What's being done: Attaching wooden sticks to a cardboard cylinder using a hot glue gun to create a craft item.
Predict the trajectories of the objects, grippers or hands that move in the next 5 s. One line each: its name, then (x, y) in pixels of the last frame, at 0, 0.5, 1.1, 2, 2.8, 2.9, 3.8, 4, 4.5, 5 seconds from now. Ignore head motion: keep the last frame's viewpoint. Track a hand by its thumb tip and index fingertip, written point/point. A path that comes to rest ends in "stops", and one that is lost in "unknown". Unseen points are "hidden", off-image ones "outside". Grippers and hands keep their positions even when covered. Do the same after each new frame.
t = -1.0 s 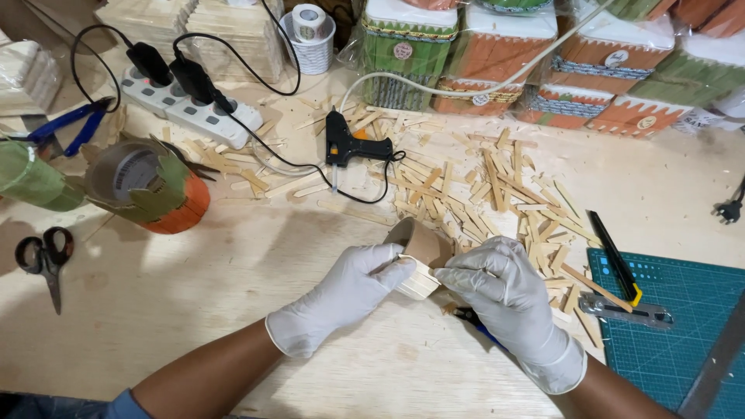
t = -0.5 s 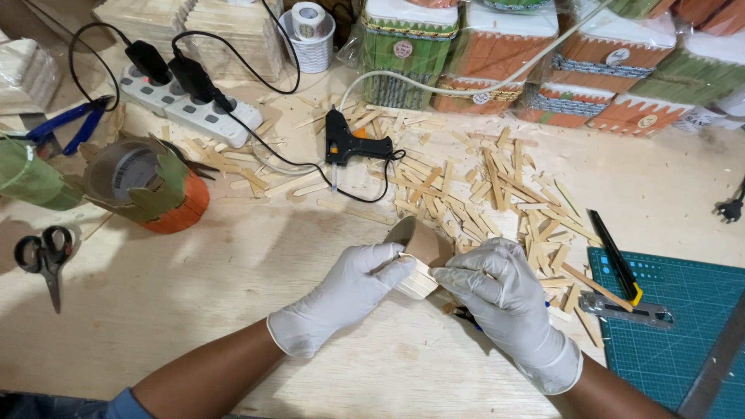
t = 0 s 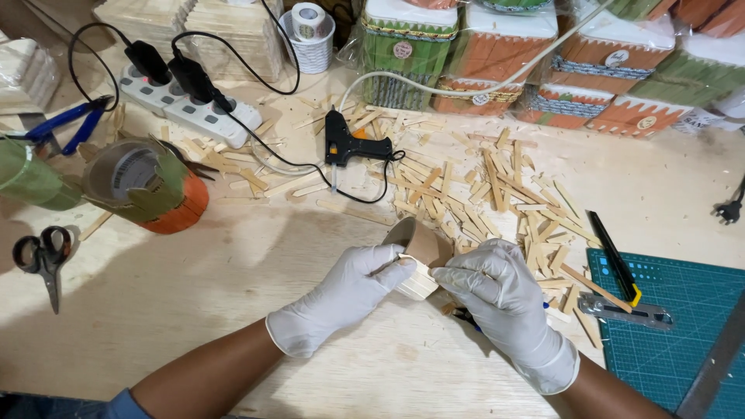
cardboard cylinder with wooden sticks: (418, 256) (417, 253) (420, 257) (423, 237) (418, 239) (422, 243) (425, 256) stops
left hand: (413, 266)/(426, 259) (407, 255)/(419, 255) (409, 261)/(415, 266) (426, 275)/(433, 233) (414, 269)/(415, 247) (418, 276)/(417, 252) (416, 281)/(420, 275) (419, 280)/(423, 270) (397, 252)/(398, 282) (409, 268)/(414, 262)
right hand: (443, 280)/(436, 274) (455, 281)/(449, 269) (444, 284)/(443, 279) (443, 276)/(445, 263) (432, 296)/(445, 266) (448, 285)/(449, 248) (440, 282)/(442, 275) (441, 282)/(442, 276) (458, 269)/(452, 255) (447, 276)/(447, 278)

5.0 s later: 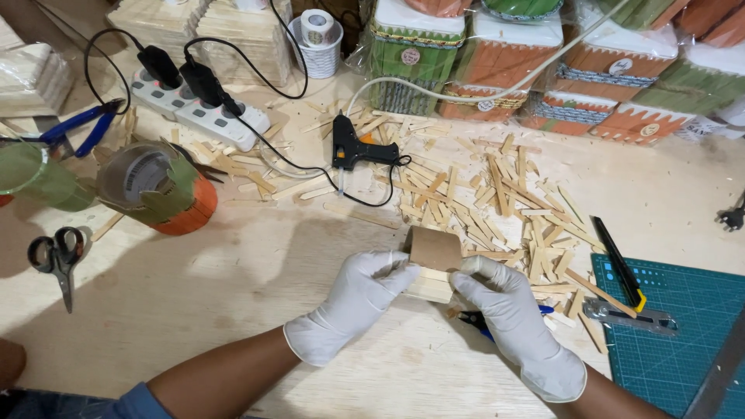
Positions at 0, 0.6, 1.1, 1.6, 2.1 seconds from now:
left hand: (417, 270)/(422, 265) (417, 270)/(422, 270) (413, 263)/(405, 280) (407, 256)/(410, 258) (423, 281)/(433, 266)

